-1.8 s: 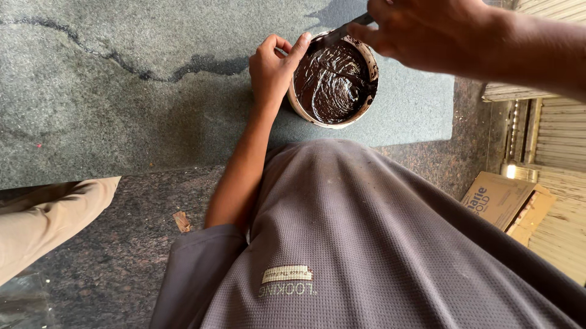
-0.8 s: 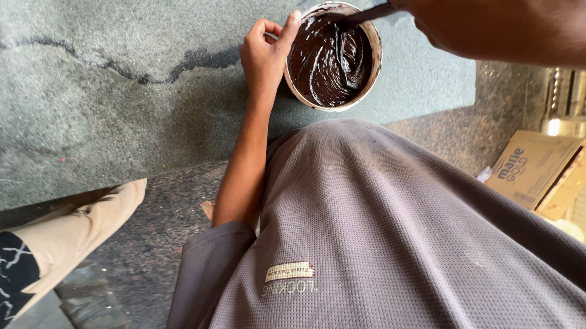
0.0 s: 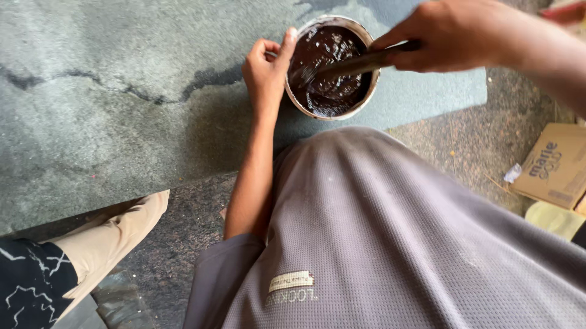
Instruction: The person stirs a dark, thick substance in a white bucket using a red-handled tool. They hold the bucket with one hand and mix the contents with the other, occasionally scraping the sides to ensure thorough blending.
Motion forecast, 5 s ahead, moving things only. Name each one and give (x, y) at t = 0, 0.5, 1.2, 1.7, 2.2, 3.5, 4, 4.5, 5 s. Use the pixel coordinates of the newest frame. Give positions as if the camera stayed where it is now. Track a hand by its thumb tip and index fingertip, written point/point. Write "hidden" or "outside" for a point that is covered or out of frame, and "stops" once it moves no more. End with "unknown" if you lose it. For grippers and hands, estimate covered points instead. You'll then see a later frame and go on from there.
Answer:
red-handled metal spatula: (396, 53) (441, 68) (429, 55) (443, 53) (435, 40) (442, 63) (452, 58) (445, 90) (429, 53)
right hand: (388, 61)/(375, 55) (398, 70)/(381, 60) (375, 60)/(385, 63) (386, 66)/(374, 57) (383, 55)/(380, 52) (362, 77)/(357, 72) (389, 55)/(390, 51) (368, 96)/(365, 89) (385, 50)/(365, 50)

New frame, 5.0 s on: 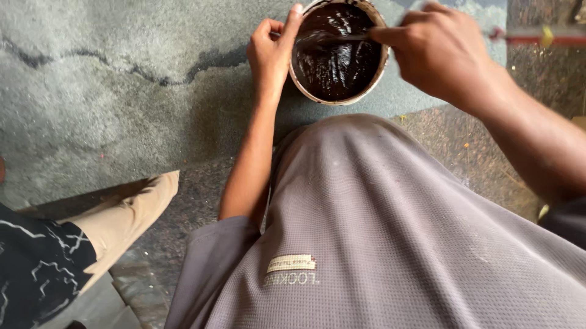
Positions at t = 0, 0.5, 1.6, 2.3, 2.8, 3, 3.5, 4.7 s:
red-handled metal spatula: (444, 37) (339, 16) (452, 52) (455, 64) (472, 8) (459, 55) (464, 31) (482, 29)
left hand: (297, 13)/(289, 39) (292, 27)/(290, 58) (296, 25)/(290, 62) (298, 23)/(292, 58) (302, 19)/(297, 54) (300, 18)/(296, 52) (295, 21)/(292, 53) (304, 11)/(301, 48)
right hand: (396, 33)/(375, 34) (373, 27)/(370, 12) (369, 67)/(363, 59) (370, 64)/(379, 67) (374, 41)/(379, 38) (378, 51)/(393, 59) (369, 54)/(384, 53) (384, 44)/(380, 38)

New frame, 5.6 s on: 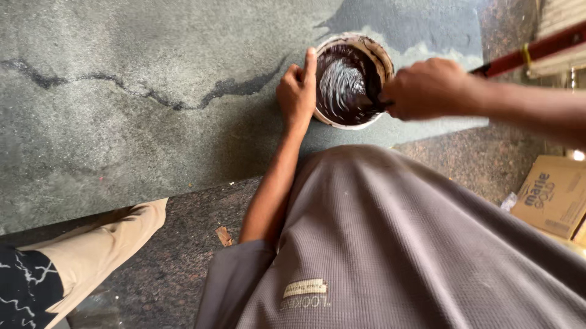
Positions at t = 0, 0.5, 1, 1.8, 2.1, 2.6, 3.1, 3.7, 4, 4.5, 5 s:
red-handled metal spatula: (467, 77) (453, 82) (447, 105) (416, 117) (425, 116) (434, 116) (444, 113) (419, 103) (415, 111) (464, 115) (393, 82)
left hand: (311, 54)/(307, 84) (303, 59)/(299, 91) (299, 60)/(294, 93) (298, 66)/(290, 99) (297, 67)/(289, 99) (296, 66)/(290, 97) (296, 66)/(291, 97) (294, 65)/(288, 96) (295, 65)/(288, 97) (290, 64)/(284, 97) (287, 61)/(283, 95)
right hand: (392, 99)/(397, 101) (403, 80)/(402, 70) (373, 113)/(370, 110) (397, 120)/(391, 106) (403, 118)/(402, 101) (413, 116)/(411, 97) (425, 112)/(423, 94) (402, 102)/(396, 95) (399, 111)/(388, 102) (461, 123)/(443, 111) (397, 78)/(401, 92)

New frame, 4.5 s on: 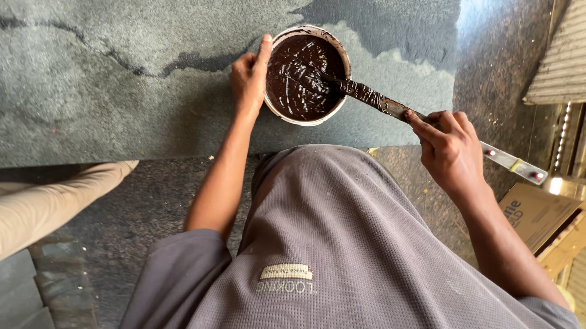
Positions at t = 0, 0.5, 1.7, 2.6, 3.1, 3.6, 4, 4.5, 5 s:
red-handled metal spatula: (426, 122) (362, 77) (431, 20) (440, 89) (431, 74) (428, 86) (423, 93) (428, 77) (428, 76)
left hand: (266, 42)/(257, 76) (262, 38)/(256, 74) (300, 34)/(292, 60) (291, 37)/(283, 64) (281, 37)/(273, 65) (279, 39)/(271, 67) stops
right hand: (422, 131)/(406, 115) (366, 74)/(371, 89) (395, 28)/(375, 27) (359, 97)/(358, 95) (350, 77)/(355, 65) (341, 94)/(332, 85) (344, 83)/(348, 77) (333, 84)/(343, 88) (339, 92)/(340, 88)

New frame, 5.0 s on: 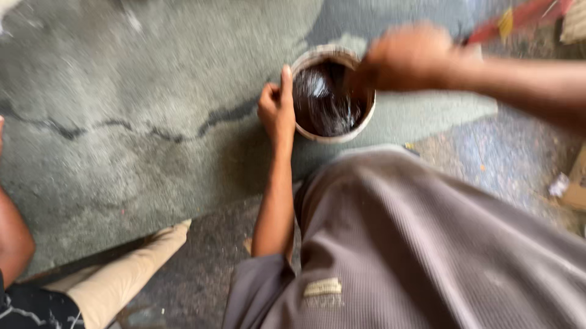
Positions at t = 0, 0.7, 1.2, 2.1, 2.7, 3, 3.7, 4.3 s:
red-handled metal spatula: (449, 49) (459, 62) (442, 106) (437, 58) outside outside (424, 99) (429, 77)
left hand: (286, 71)/(287, 97) (289, 69)/(290, 95) (297, 65)/(298, 95) (294, 62)/(297, 94) (299, 69)/(301, 101) (300, 71)/(302, 94) (290, 83)/(294, 109) (294, 85)/(296, 110)
right hand: (361, 96)/(360, 93) (377, 86)/(374, 77) (380, 103)/(378, 93) (400, 60)/(381, 62) (402, 38)/(417, 32) (428, 52)/(425, 59) (411, 101)/(405, 88) (398, 81)/(397, 81)

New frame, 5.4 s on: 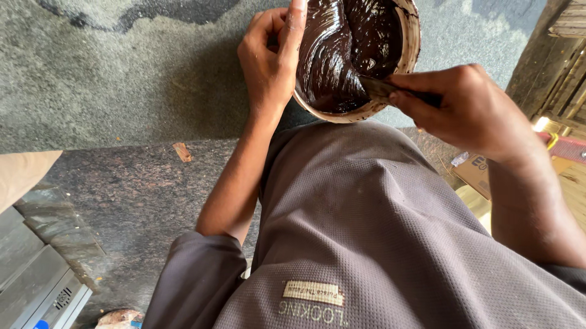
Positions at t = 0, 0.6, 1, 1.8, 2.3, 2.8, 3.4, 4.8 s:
red-handled metal spatula: (453, 110) (453, 105) (486, 104) (487, 114) (492, 107) (489, 109) (485, 109) (494, 98)
left hand: (298, 10)/(291, 35) outside/(276, 34) outside/(274, 22) outside/(276, 19) stops
right hand: (397, 101)/(391, 82) (435, 102)/(424, 81) (462, 104)/(464, 72) (463, 106)/(473, 76) (471, 97)/(480, 71) (466, 96)/(475, 70) (453, 92)/(460, 66) (483, 99)/(466, 88)

